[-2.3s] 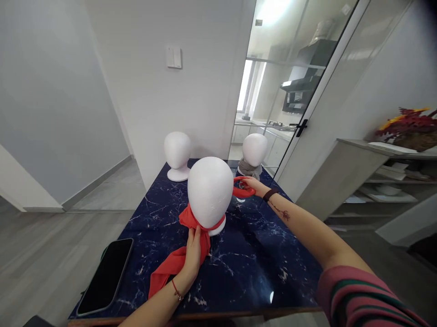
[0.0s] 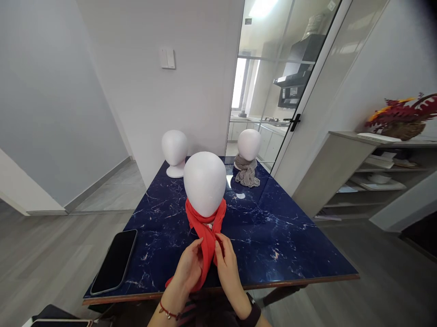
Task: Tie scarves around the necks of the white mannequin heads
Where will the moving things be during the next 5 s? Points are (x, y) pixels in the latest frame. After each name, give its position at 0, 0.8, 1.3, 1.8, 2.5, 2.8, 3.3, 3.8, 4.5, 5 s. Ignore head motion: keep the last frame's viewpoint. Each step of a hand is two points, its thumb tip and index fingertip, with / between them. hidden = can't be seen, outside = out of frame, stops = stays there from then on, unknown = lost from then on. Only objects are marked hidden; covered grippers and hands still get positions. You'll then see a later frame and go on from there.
coral scarf: (207, 234) (212, 233) (212, 231) (208, 224) (209, 225) (210, 227) (209, 227) (207, 224) (207, 222) (212, 226)
left hand: (205, 239)/(209, 236) (213, 240)/(213, 235) (209, 235)/(204, 234) (218, 232)/(214, 226) (210, 229)/(210, 227) (207, 226)/(208, 224) (211, 233)/(208, 230) (207, 235)/(196, 229) (204, 235)/(202, 235) (213, 232)/(213, 236)
right hand: (218, 243)/(214, 234) (229, 240)/(224, 238) (228, 238)/(226, 237) (223, 233)/(218, 239) (221, 214)/(215, 219) (223, 211)/(222, 225) (223, 223)/(230, 212) (230, 209)/(228, 211) (237, 207)/(235, 203) (221, 253)/(214, 247)

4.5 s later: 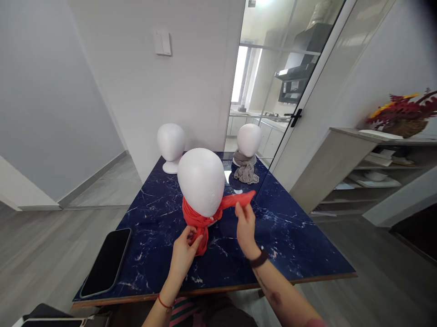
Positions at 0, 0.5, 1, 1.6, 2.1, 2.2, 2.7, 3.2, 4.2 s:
coral scarf: (203, 222) (209, 225) (207, 231) (205, 228) (233, 217) (238, 216) (272, 197) (271, 196) (270, 191)
white mannequin head: (201, 182) (201, 182) (201, 182) (201, 181) (245, 166) (252, 166) (279, 160) stops
left hand: (201, 234)/(199, 234) (210, 231)/(210, 234) (199, 231)/(202, 235) (187, 220)/(190, 202) (222, 203)/(218, 187) (224, 204)/(220, 188) (226, 209)/(227, 199) (225, 209)/(225, 200) (226, 212)/(225, 214)
right hand: (235, 206)/(233, 201) (219, 254)/(211, 247) (218, 218)/(217, 223) (222, 204)/(219, 204) (249, 197)/(245, 197) (254, 196)/(250, 197) (284, 185)/(284, 186) unknown

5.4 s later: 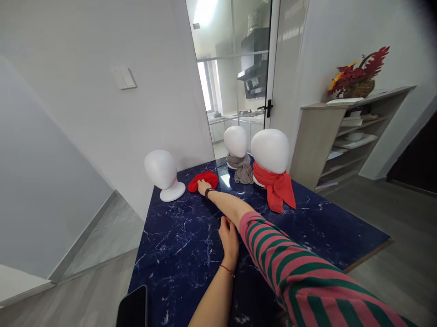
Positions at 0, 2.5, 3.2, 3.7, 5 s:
white mannequin head: (161, 171) (196, 201) (194, 202) stops
bright red scarf: (204, 180) (254, 211) (272, 215) (263, 265) (271, 254)
left hand: (231, 221)/(234, 224) (215, 223)/(189, 223) (221, 236)/(193, 232) unknown

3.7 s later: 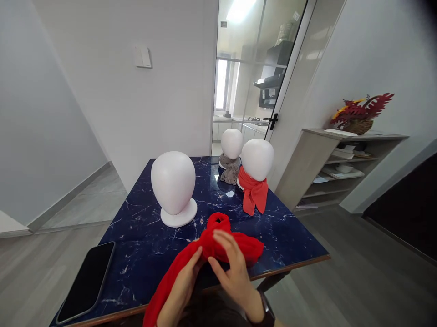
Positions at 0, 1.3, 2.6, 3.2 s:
bright red scarf: (213, 243) (219, 233) (197, 135) (190, 136)
right hand: (207, 269)/(206, 242) (235, 202)/(225, 198) (270, 116)/(270, 129) (207, 129)/(202, 131)

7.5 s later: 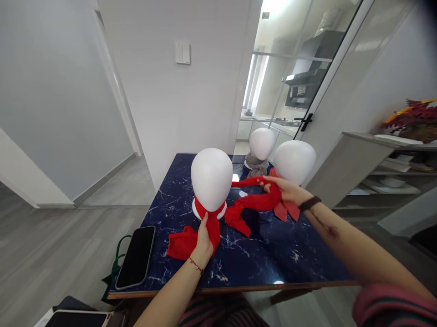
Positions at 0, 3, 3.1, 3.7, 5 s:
bright red scarf: (229, 214) (211, 221) (211, 222) (212, 234) (208, 230)
left hand: (210, 212)/(214, 210) (206, 213)/(214, 213) (206, 213)/(214, 213) (215, 221)/(217, 219) (204, 244)/(198, 225)
right hand: (262, 179)/(261, 181) (244, 167)/(246, 169) (256, 193)/(259, 198) (213, 247)/(208, 247) (207, 242)/(206, 230)

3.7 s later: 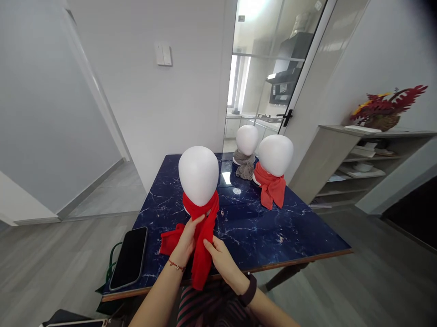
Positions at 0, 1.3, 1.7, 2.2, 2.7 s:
bright red scarf: (203, 227) (198, 223) (199, 223) (199, 220) (201, 217)
left hand: (205, 215)/(207, 213) (195, 237)/(189, 221) (192, 233)/(194, 224) (199, 213)/(201, 213) (200, 218)/(200, 214)
right hand: (203, 238)/(199, 240) (197, 234)/(196, 224) (202, 244)/(200, 231) (204, 226)/(199, 221) (210, 203)/(205, 202)

